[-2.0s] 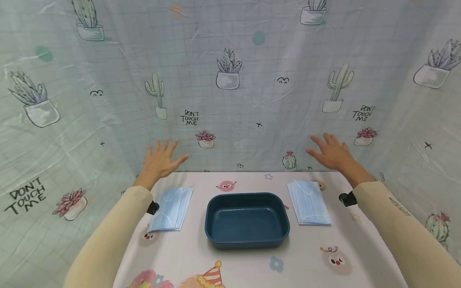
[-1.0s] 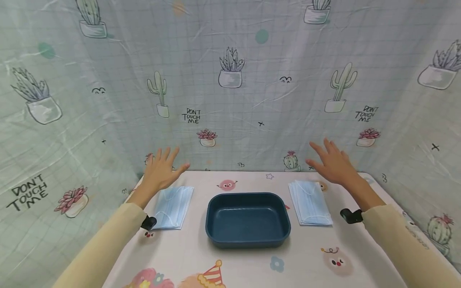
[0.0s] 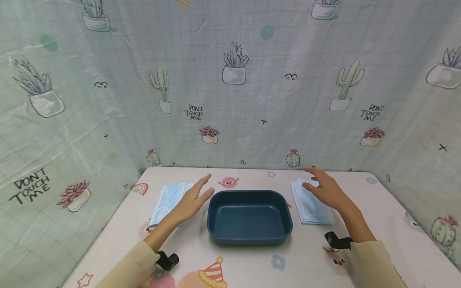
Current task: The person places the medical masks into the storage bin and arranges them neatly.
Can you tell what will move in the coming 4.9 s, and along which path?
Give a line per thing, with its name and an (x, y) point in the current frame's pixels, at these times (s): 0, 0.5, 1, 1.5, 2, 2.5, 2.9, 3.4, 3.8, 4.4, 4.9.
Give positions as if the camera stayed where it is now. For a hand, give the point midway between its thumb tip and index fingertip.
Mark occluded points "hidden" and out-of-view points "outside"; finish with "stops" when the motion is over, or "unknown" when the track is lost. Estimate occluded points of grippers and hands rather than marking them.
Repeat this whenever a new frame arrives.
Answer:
left hand: (210, 182) (215, 187) (216, 191) stops
right hand: (303, 177) (312, 177) (317, 180) (320, 183) (321, 193) (318, 194) (319, 195) (318, 192) (317, 195) (316, 196) (317, 202)

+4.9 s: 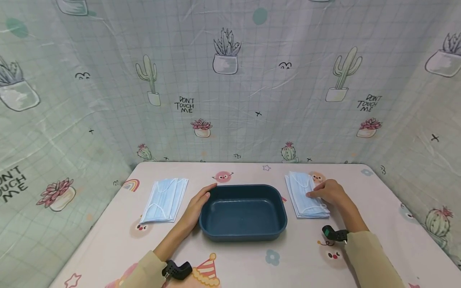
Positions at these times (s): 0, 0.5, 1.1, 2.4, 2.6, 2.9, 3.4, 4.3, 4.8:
light blue medical mask: (308, 194) (308, 193) (308, 193) (312, 185) (312, 184) (312, 180) (308, 174) (299, 173) (289, 173)
right hand: (312, 196) (313, 195) (316, 192) (316, 180) (316, 177) (314, 172) (310, 167) (301, 167) (292, 167)

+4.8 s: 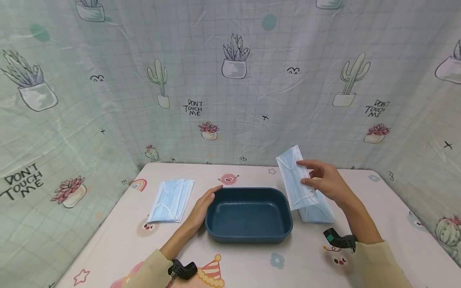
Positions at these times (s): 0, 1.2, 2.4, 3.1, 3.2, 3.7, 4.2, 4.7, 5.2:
light blue medical mask: (297, 178) (273, 173) (256, 200) (250, 215) (249, 217) stops
right hand: (299, 172) (277, 169) (253, 191) (247, 207) (245, 208) (244, 213) (243, 214) (243, 209) (244, 209)

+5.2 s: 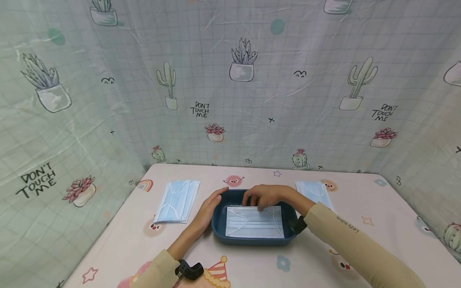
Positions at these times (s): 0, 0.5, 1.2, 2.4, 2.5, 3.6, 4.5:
right hand: (250, 211) (253, 213) (255, 212) (251, 213) (251, 213) (271, 190) (303, 187)

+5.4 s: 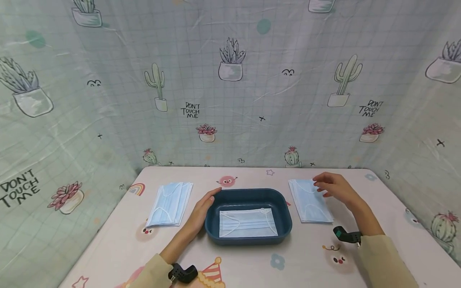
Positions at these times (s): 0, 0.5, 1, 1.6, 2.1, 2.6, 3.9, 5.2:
right hand: (313, 182) (319, 190) (316, 191) stops

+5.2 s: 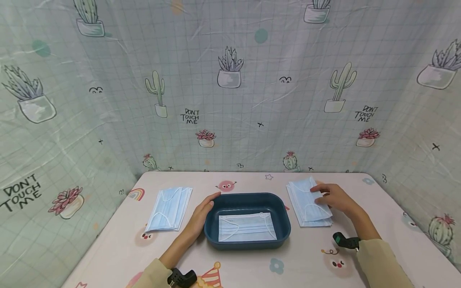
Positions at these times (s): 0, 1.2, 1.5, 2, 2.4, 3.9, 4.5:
light blue medical mask: (310, 200) (310, 191) (309, 188) (306, 186) (303, 186) (297, 186) (294, 187)
right hand: (312, 197) (311, 186) (310, 183) (307, 181) (305, 181) (301, 180) (297, 182)

